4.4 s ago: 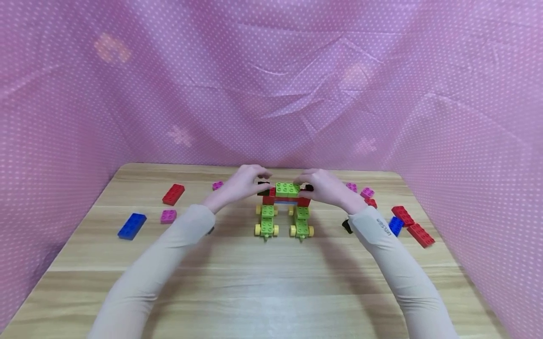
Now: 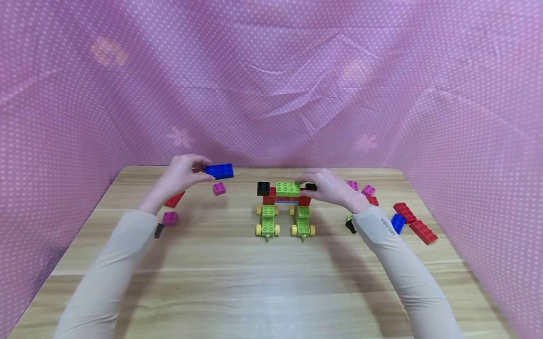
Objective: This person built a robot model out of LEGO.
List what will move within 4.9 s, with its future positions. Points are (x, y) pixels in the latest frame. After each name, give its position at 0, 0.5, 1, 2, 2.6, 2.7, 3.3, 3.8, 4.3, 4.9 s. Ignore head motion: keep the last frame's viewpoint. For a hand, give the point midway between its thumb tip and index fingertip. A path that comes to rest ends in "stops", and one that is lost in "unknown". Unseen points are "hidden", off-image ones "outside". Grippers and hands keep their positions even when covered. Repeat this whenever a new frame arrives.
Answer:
blue 2x4 brick: (219, 171) (248, 173) (268, 174) (283, 181) (287, 182) stops
left hand: (209, 171) (238, 172) (258, 174) (274, 180) (278, 182) stops

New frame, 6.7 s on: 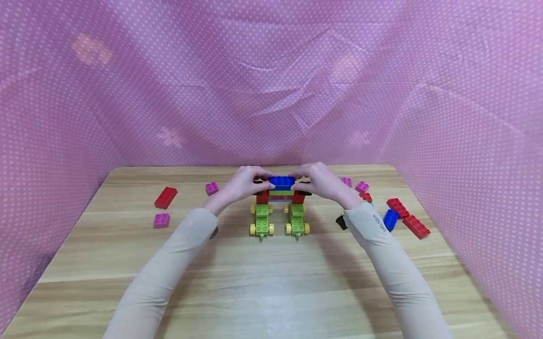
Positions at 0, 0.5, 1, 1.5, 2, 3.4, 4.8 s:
blue 2x4 brick: (390, 220) (390, 220) (390, 220) (390, 220) (390, 220) (392, 228) (354, 187)
right hand: (285, 183) (287, 182) (307, 175) (343, 179) (371, 198) (386, 227) (350, 189)

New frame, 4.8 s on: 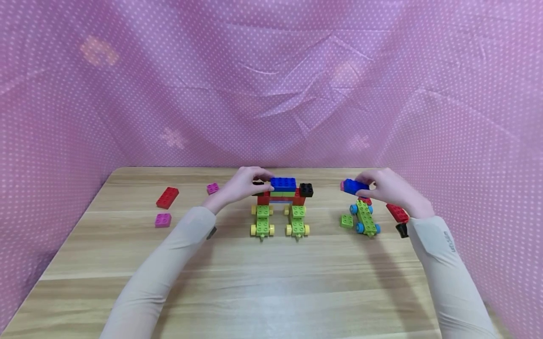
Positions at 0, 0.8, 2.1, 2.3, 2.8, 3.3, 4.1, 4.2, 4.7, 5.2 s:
blue 2x4 brick: (356, 187) (316, 177) (289, 178) (289, 178) (289, 178) (286, 179) stops
right hand: (351, 191) (311, 179) (286, 181) (286, 181) (287, 179) (284, 180) (283, 180) (283, 180) (287, 179) (290, 178)

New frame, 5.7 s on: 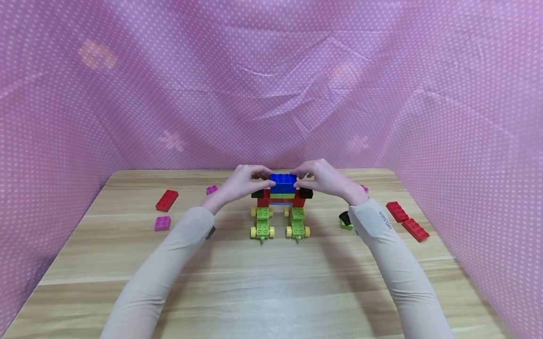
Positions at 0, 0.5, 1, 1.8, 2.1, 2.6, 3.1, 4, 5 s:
left hand: (270, 180) (270, 180) (270, 181) (271, 182) (270, 182) (270, 181) (270, 181) (270, 181) (216, 163)

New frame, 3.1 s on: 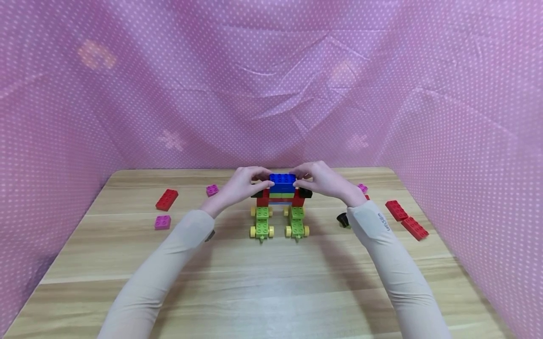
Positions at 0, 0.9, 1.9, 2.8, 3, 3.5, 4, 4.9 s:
red 2x4 brick: (166, 200) (166, 200) hidden (168, 199) (168, 199) (169, 199) (170, 194) (216, 165)
left hand: (270, 180) (269, 180) (216, 162) (165, 193) (166, 197) (165, 198) (165, 194) (211, 162)

